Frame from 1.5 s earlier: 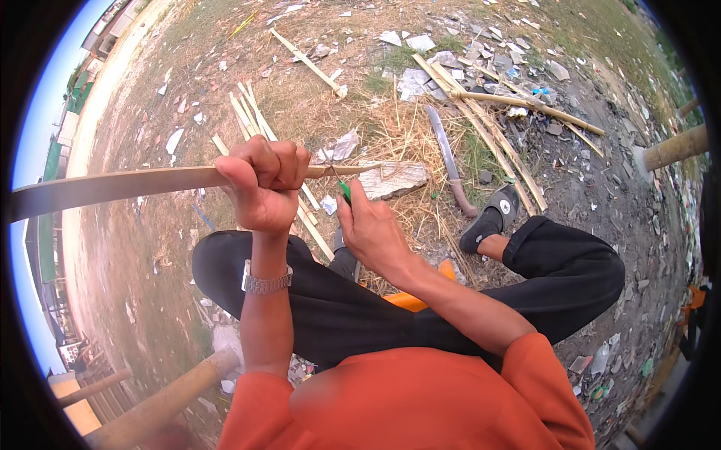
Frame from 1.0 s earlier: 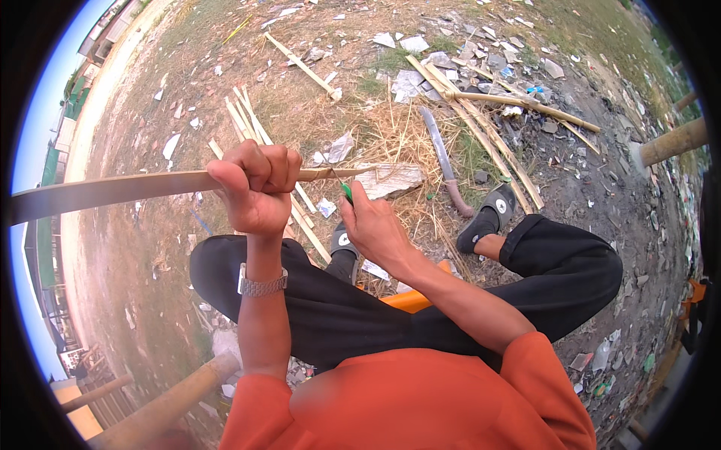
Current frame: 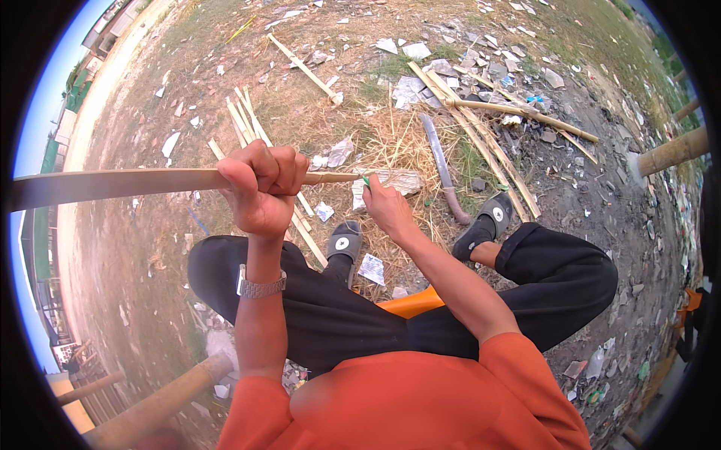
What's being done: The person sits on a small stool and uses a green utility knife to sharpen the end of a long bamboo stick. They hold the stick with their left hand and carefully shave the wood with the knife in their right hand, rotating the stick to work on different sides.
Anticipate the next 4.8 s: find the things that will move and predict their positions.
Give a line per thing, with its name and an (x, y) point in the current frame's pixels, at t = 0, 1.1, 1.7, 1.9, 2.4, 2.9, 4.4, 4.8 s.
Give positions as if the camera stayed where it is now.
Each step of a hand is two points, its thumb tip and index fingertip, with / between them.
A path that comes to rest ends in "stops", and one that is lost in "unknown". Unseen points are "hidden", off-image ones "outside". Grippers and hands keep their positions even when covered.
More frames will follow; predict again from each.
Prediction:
long flat bamboo stick: (197, 179) (182, 177) (198, 187) (197, 201) (194, 193) (193, 192) (183, 184) (186, 191)
green utility knife: (365, 180) (390, 190) (351, 181) (352, 198) (348, 196) (353, 194) (339, 189) (339, 189)
left hand: (212, 170)/(261, 187) (193, 178)/(251, 189) (201, 178)/(258, 194) (210, 197)/(264, 205) (206, 193)/(259, 199) (207, 189)/(260, 197) (188, 169)/(245, 182) (195, 175)/(248, 189)
right hand: (366, 190)/(374, 187) (392, 199)/(398, 198) (353, 199)/(360, 196) (351, 212)/(362, 208) (349, 213)/(361, 209) (355, 213)/(366, 210) (335, 205)/(344, 199) (337, 204)/(347, 199)

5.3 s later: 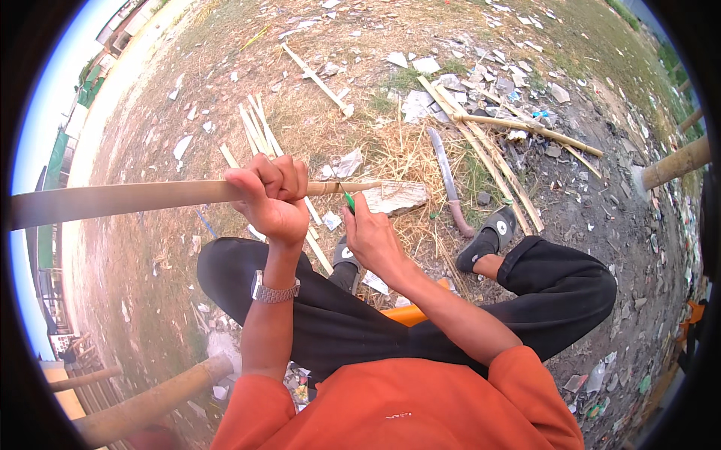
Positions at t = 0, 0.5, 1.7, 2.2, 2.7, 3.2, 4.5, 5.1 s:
long flat bamboo stick: (203, 191) (201, 171) (207, 175) (210, 180) (212, 182) (204, 170) (205, 154) (179, 141)
green utility knife: (348, 198) (370, 188) (350, 195) (353, 196) (349, 198) (382, 213) (388, 193) (402, 200)
left hand: (224, 175)/(263, 195) (224, 160)/(270, 180) (223, 171)/(269, 190) (223, 173)/(271, 192) (232, 179)/(277, 196) (235, 170)/(273, 189) (216, 151)/(268, 171) (186, 142)/(238, 163)
right hand: (347, 213)/(357, 208) (366, 196)/(371, 198) (351, 206)/(358, 207) (351, 205)/(359, 207) (347, 208)/(357, 210) (377, 214)/(385, 216) (387, 196)/(396, 199) (401, 202)/(408, 208)

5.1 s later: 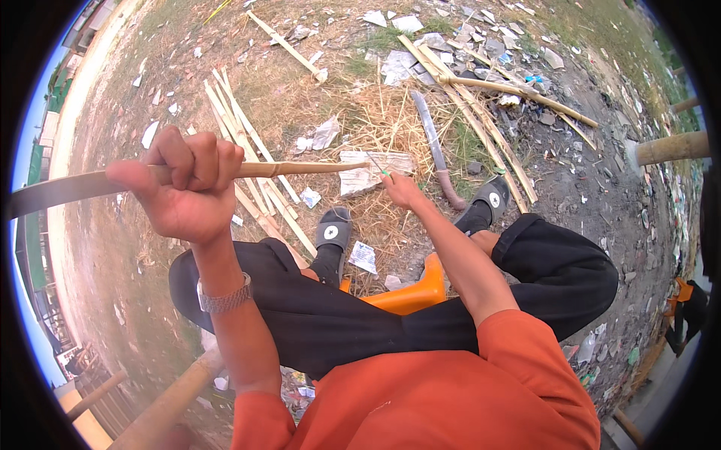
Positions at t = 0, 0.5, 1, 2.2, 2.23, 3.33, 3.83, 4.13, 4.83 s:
long flat bamboo stick: (99, 182) (122, 234) (129, 244) (127, 234) (128, 232) (127, 227) (126, 228) (116, 233) (118, 226)
green utility knife: (384, 172) (327, 203) (341, 202) (352, 192) (346, 189) (372, 189) (372, 181) (369, 180) (379, 177)
left hand: (106, 182)/(176, 185) (126, 222)/(202, 216) (131, 234)/(201, 226) (129, 223)/(200, 217) (130, 223)/(201, 218) (128, 219)/(200, 215) (128, 227)/(202, 220) (123, 227)/(193, 218) (121, 222)/(198, 219)
right hand: (383, 175)/(391, 180) (328, 218)/(340, 217) (339, 212)/(349, 212) (351, 201)/(360, 202) (349, 202)/(358, 203) (369, 196)/(375, 197) (369, 185)/(376, 186) (368, 184)/(375, 186) (380, 183)/(388, 183)

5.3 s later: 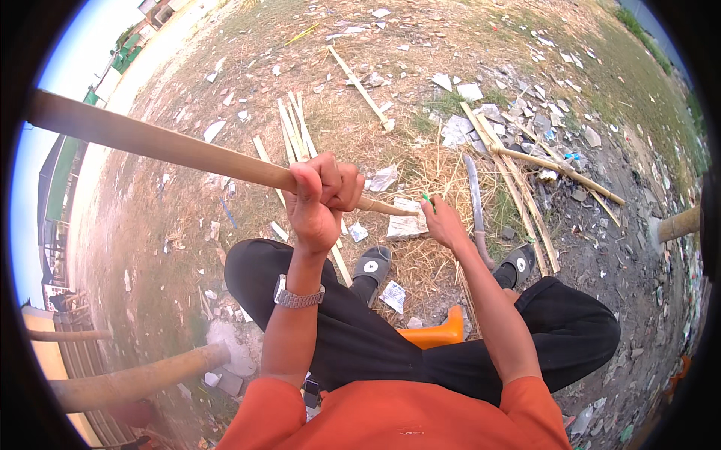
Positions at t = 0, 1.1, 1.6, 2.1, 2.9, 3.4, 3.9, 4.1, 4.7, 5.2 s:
long flat bamboo stick: (246, 169) (240, 146) (242, 161) (257, 164) (256, 173) (259, 167) (266, 169) (262, 149) (267, 150) (269, 153)
green utility knife: (427, 199) (402, 230) (406, 237) (398, 228) (409, 230) (396, 224) (415, 230) (407, 227) (411, 227) (458, 261)
left hand: (283, 171)/(323, 197) (266, 194)/(333, 198) (253, 191)/(323, 196) (263, 201)/(329, 207) (264, 199)/(329, 206) (262, 197)/(327, 202) (272, 193)/(336, 200) (262, 178)/(328, 187) (265, 183)/(332, 191) (272, 184)/(336, 192)
right hand: (428, 202)/(433, 209) (405, 241)/(405, 249) (403, 237)/(406, 243) (400, 235)/(402, 240) (406, 235)/(409, 242) (399, 234)/(405, 239) (410, 234)/(419, 238) (408, 231)/(409, 237) (409, 232)/(415, 237) (445, 264)/(449, 265)

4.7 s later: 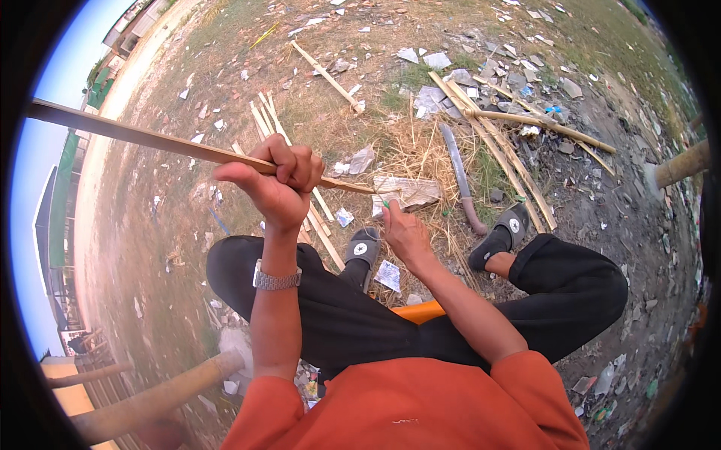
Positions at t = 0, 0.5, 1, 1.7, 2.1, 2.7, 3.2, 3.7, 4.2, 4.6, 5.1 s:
long flat bamboo stick: (207, 153) (209, 155) (203, 153) (203, 153) (203, 152) (205, 152) (201, 148) (218, 158) (237, 169) (229, 174) (223, 166)
green utility knife: (385, 204) (446, 232) (375, 202) (387, 210) (377, 206) (384, 206) (392, 200) (389, 198) (401, 201) (415, 208) (382, 201)
right hand: (383, 209)/(392, 213) (432, 237)/(438, 237) (370, 206)/(378, 216) (384, 213)/(391, 219) (378, 210)/(384, 216) (385, 211)/(393, 215) (389, 208)/(399, 210) (391, 199)/(394, 202) (405, 204)/(413, 207) (412, 207)/(419, 212) (382, 200)/(386, 219)

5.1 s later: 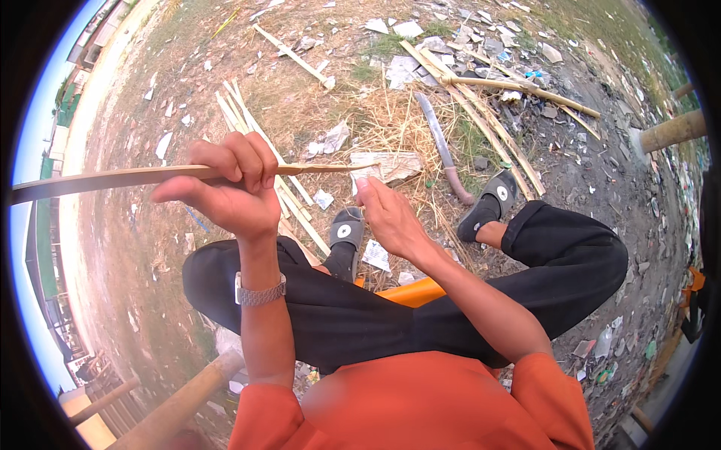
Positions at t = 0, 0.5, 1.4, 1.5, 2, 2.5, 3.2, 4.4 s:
long flat bamboo stick: (175, 172) (180, 192) (188, 173) (184, 170) (181, 166) (165, 121) (161, 125) (164, 119)
green utility knife: (362, 182) (345, 194) (353, 179) (366, 183) (372, 183) (381, 177) (368, 167) (382, 170)
left hand: (152, 213)/(232, 172) (155, 220)/(247, 203) (152, 207)/(236, 186) (150, 203)/(230, 182) (148, 195)/(225, 176) (154, 136)/(228, 143) (148, 146)/(219, 139) (146, 135)/(214, 133)
right hand: (361, 181)/(367, 201) (352, 200)/(358, 209) (353, 184)/(356, 197) (362, 180)/(365, 193) (372, 184)/(375, 195) (380, 176)/(384, 190) (370, 169)/(373, 184) (385, 175)/(395, 182)

